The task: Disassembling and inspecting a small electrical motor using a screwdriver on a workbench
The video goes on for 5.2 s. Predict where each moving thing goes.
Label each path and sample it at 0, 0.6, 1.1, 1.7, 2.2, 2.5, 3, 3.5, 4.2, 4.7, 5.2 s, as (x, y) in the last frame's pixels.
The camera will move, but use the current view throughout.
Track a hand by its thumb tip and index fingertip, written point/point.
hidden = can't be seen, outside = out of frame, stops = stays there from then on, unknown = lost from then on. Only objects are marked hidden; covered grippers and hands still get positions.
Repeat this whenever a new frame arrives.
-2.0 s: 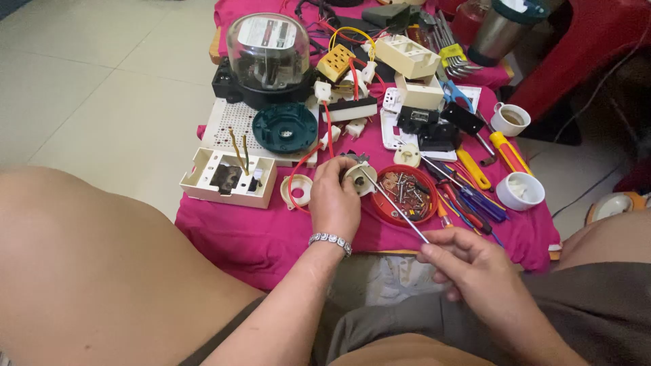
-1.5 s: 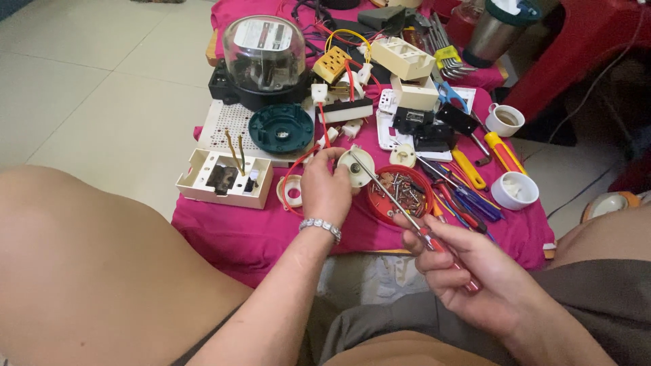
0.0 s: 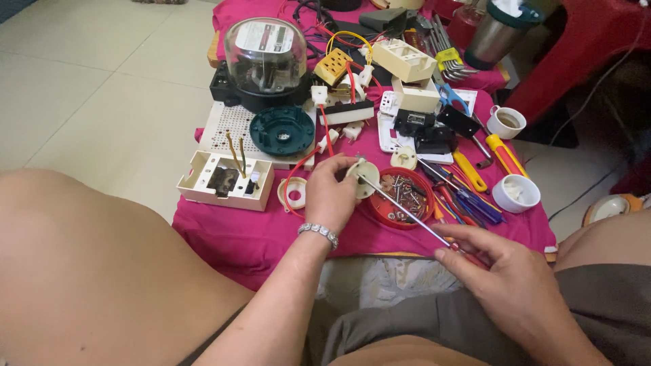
right hand: (440, 254)/(436, 230) (442, 249)/(439, 226) (442, 245)/(439, 227) (454, 237)/(452, 228) (456, 242)/(454, 239) (442, 261)/(457, 237) (446, 255)/(455, 235) (450, 252)/(447, 228) (447, 250)/(434, 236) (453, 246)/(433, 242) (452, 249)/(423, 250)

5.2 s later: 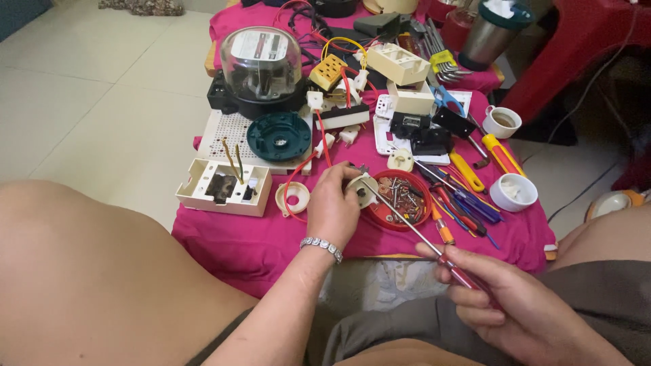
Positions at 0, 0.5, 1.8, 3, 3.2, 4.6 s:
small electric motor with cream mounting plate: (360, 188) (350, 180) (352, 186) (345, 185) (346, 185) (348, 179)
long screwdriver with red handle: (425, 241) (424, 206) (380, 175) (406, 211) (413, 219) (418, 221)
left hand: (347, 190)/(358, 177) (346, 176)/(339, 169) (345, 191)/(332, 144) (342, 171)/(346, 165) (341, 171)/(345, 165) (342, 177)/(341, 158)
right hand: (449, 251)/(420, 253) (405, 211)/(404, 215) (363, 192)/(370, 191) (411, 238)/(407, 218) (424, 252)/(418, 228) (429, 242)/(422, 222)

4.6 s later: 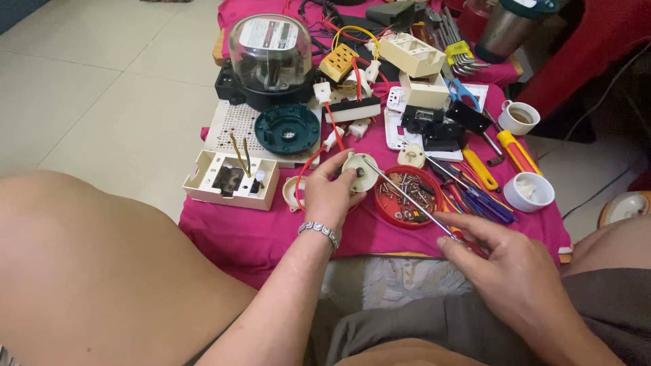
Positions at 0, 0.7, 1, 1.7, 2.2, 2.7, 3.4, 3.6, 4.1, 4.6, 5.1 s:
small electric motor with cream mounting plate: (359, 173) (364, 178) (364, 178) (365, 180) (367, 182) (367, 183) (367, 178) (368, 180) (367, 183) (359, 173) (348, 157)
long screwdriver with red handle: (432, 219) (435, 218) (435, 222) (439, 226) (448, 229) (450, 233) (444, 245) (443, 247) (430, 257) (411, 253) (438, 218)
left hand: (354, 171)/(352, 150) (357, 176)/(360, 155) (358, 177)/(361, 157) (360, 179)/(365, 158) (360, 182)/(367, 165) (360, 183)/(365, 164) (360, 178)/(361, 156) (361, 179)/(365, 158) (363, 174)/(368, 163) (351, 168)/(348, 155) (338, 155)/(331, 147)
right hand: (444, 241)/(436, 220) (446, 241)/(441, 221) (449, 234)/(434, 222) (448, 246)/(441, 223) (451, 241)/(441, 225) (457, 231)/(448, 235) (447, 259)/(438, 246) (444, 261)/(439, 248) (431, 254)/(423, 266) (418, 259)/(394, 255) (439, 239)/(416, 243)

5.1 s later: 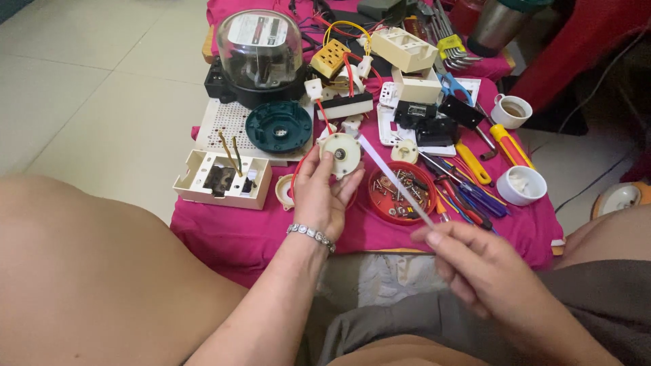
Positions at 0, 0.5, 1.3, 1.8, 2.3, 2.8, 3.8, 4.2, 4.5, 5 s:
small electric motor with cream mounting plate: (340, 156) (320, 161) (318, 149) (361, 161) (365, 167) (361, 173) stops
long screwdriver with red handle: (425, 218) (450, 144) (461, 144) (443, 162) stops
cream plastic gear with white hub: (405, 151) (405, 151) (405, 151) (407, 148) (403, 133) (356, 162) (358, 163) (347, 159) (353, 157) (355, 156)
left hand: (329, 154)/(322, 145) (291, 141)/(313, 161) (352, 167)/(327, 141) (387, 182)/(357, 147) (385, 188)/(359, 156) (376, 190)/(359, 157) (377, 190)/(363, 156) (379, 185)/(356, 153) stops
right hand: (431, 236)/(408, 240) (451, 153)/(444, 154) (422, 134)/(425, 124) (409, 149)/(417, 135) (412, 134)/(430, 120) (375, 175)/(384, 150) (383, 178)/(387, 144) (380, 178)/(388, 132) (382, 172)/(386, 137) (372, 176)/(383, 135)

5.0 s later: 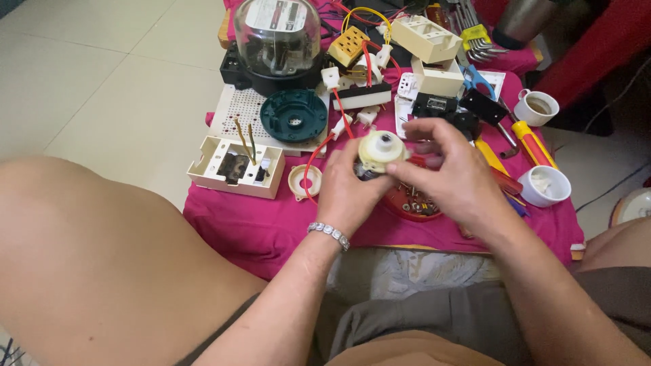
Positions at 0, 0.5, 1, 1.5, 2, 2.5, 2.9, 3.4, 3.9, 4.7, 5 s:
small electric motor with cream mounting plate: (374, 165) (297, 132) (299, 130) (368, 167) (367, 171) (369, 173) (369, 171) (367, 173) (366, 169) (374, 180) (375, 180)
cream plastic gear with white hub: (382, 147) (298, 113) (301, 113) (374, 155) (373, 166) (378, 156) (379, 156) (372, 156) (373, 151) (382, 167) (385, 167)
cream round cover with center hole: (304, 181) (326, 172) (341, 166) (421, 142) (383, 153) (369, 161) (371, 160) (367, 165) (385, 160) (412, 172) (412, 171)
left hand: (397, 175)/(374, 144) (328, 134)/(290, 117) (329, 131)/(293, 113) (386, 185)/(364, 151) (384, 188)/(365, 159) (379, 187)/(365, 159) (375, 188)/(366, 159) (371, 184)/(362, 158) (390, 185)/(366, 151) (363, 155)/(368, 146) (365, 158)/(366, 149)
right hand: (389, 169)/(403, 127) (345, 187)/(341, 182) (358, 178)/(358, 171) (436, 132)/(422, 121) (396, 140)/(391, 134) (367, 184)/(379, 141) (368, 186)/(379, 145) (364, 184)/(376, 141) (395, 163)/(394, 164) (393, 164)/(382, 167) (396, 164)/(382, 167)

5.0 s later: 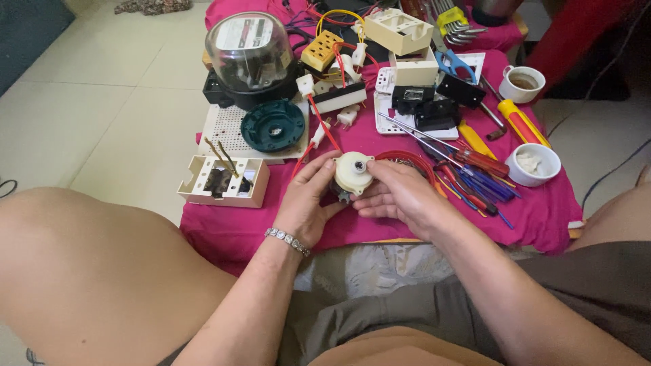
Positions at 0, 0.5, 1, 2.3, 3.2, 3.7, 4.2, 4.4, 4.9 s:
small electric motor with cream mounting plate: (350, 180) (349, 180) (343, 185) (329, 170) stops
cream plastic gear with white hub: (358, 167) (360, 166) (347, 176) (336, 169) stops
cream round cover with center hole: (353, 172) (353, 173) (344, 179) (332, 166) stops
left hand: (335, 160)/(339, 151) (327, 160)/(337, 154) (338, 159)/(332, 172) (330, 154)/(316, 156) stops
right hand: (365, 163)/(358, 166) (367, 164)/(362, 166) (357, 172)/(354, 170) (399, 177)/(386, 173) (402, 172)/(380, 174) (409, 168)/(385, 164) (420, 168)/(397, 166) (416, 170)/(392, 177) (421, 176)/(389, 183)

